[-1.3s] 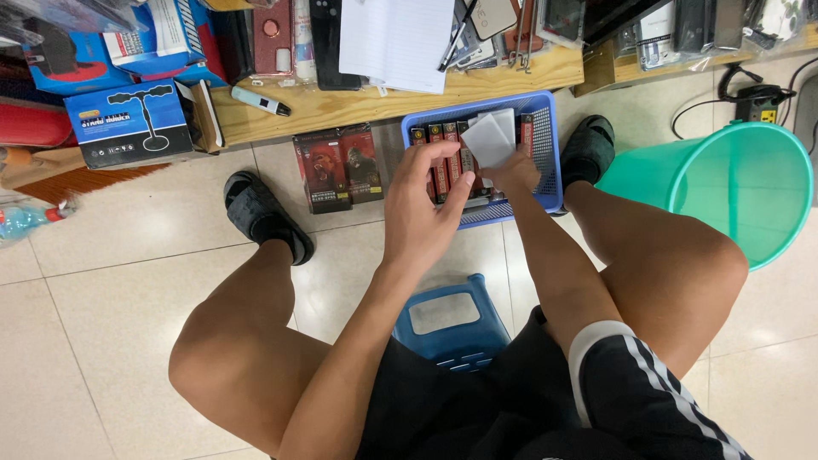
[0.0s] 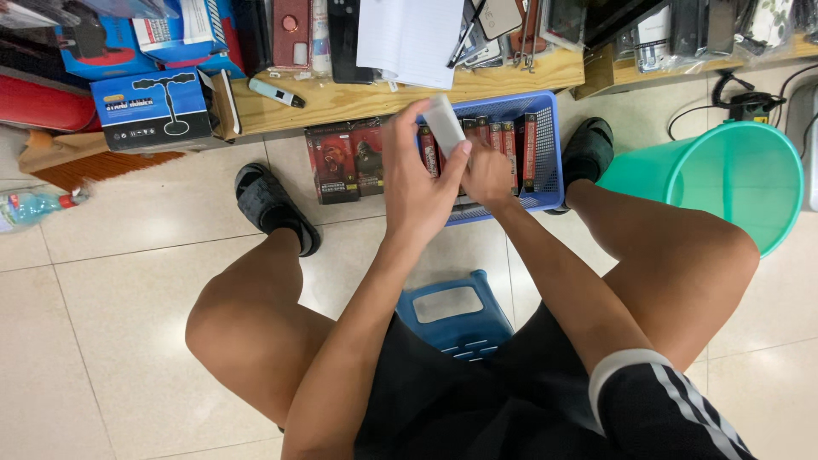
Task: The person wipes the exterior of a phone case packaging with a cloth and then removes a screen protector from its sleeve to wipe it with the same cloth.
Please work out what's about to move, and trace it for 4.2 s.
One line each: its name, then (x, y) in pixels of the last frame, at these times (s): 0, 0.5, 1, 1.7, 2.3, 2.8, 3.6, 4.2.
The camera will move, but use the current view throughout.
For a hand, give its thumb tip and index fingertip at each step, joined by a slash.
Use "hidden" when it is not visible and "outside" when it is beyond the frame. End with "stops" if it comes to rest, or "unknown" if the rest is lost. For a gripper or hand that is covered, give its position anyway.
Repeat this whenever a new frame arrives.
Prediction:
stack of white screen protector sleeves: (445, 128) (422, 185) (446, 178) (457, 157) (427, 165) stops
black pen: (465, 34) (465, 34) (465, 34) (465, 34) (465, 34) (460, 40) (498, 61) (414, 74)
left hand: (466, 143)/(429, 100) (427, 123)/(368, 100) (451, 120)/(396, 110) (475, 167)/(472, 141) (473, 194)/(484, 192) (492, 195)/(494, 184) (490, 202)/(484, 189) (492, 204)/(490, 187)
right hand: (461, 151)/(468, 158) (456, 186)/(448, 165) (538, 150)/(487, 112) (460, 169)/(461, 168) (469, 105)/(468, 110) (473, 63)/(470, 65) (531, 48)/(525, 60) (412, 78)/(433, 58)

